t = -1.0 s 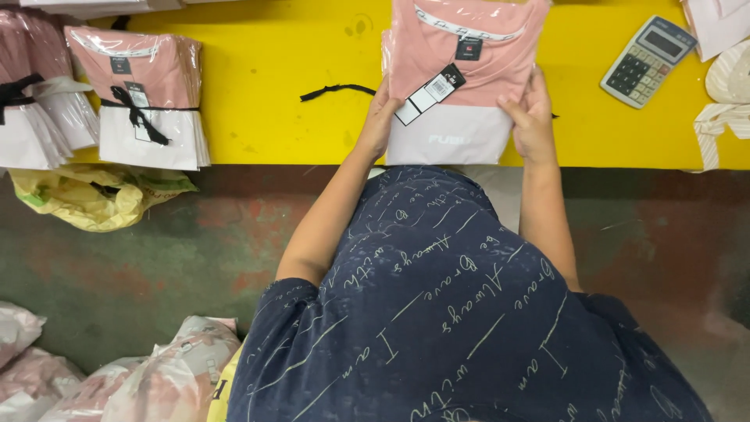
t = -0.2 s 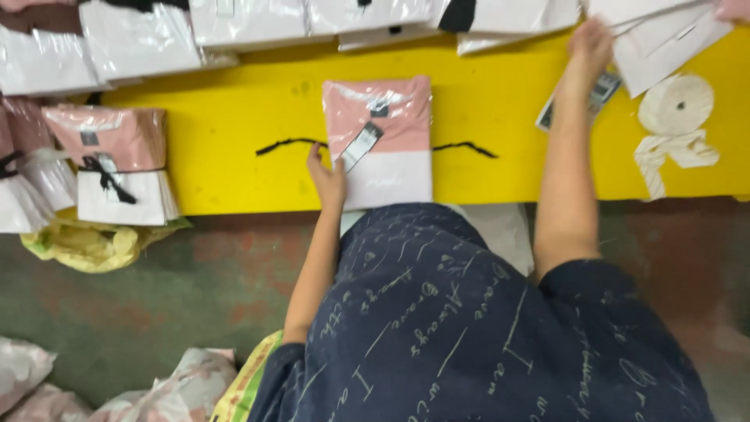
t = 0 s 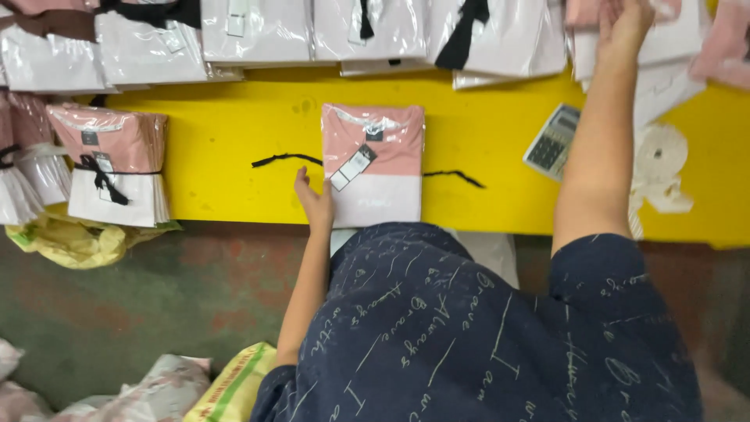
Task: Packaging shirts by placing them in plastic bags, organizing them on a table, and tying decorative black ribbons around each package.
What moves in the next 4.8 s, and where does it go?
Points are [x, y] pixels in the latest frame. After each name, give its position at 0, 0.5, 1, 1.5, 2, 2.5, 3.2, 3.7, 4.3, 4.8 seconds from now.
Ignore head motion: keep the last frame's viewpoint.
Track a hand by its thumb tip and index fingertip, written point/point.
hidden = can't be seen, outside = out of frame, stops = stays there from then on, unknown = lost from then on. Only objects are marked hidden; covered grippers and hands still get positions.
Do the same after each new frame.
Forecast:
stack of bagged pink and white shirts: [373, 165] [373, 165] [373, 165] [376, 165] [379, 165] [382, 165] [358, 162] stops
bagged pink and white shirt: hidden hidden [469, 133] [356, 176] [360, 174] [372, 168] hidden hidden hidden hidden
left hand: [325, 179]/[302, 167] [313, 172]/[282, 155] [355, 167]/[325, 99] [310, 172]/[324, 165] [317, 165]/[330, 151] [333, 165]/[314, 146] [346, 177]/[316, 159] [347, 180]/[315, 161] [347, 180]/[314, 161] [349, 186]/[314, 167]

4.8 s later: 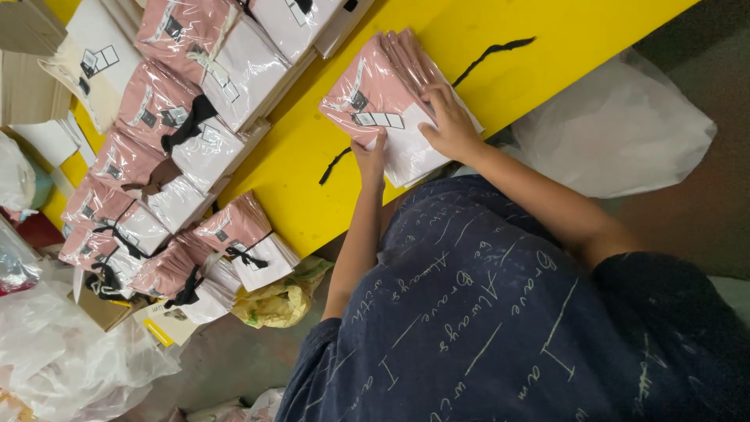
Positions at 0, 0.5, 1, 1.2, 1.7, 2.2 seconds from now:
stack of bagged pink and white shirts: [396, 109] [396, 109] [389, 107] [387, 102] [391, 105] [379, 101]
left hand: [388, 131]/[355, 138] [345, 107]/[348, 132] [362, 102]/[350, 128] [362, 100]/[352, 124] [356, 111]/[352, 127] [338, 104]/[347, 111]
right hand: [418, 127]/[422, 101] [388, 77]/[417, 43] [392, 76]/[420, 51] [388, 75]/[419, 47] [408, 86]/[439, 50] [385, 58]/[413, 29]

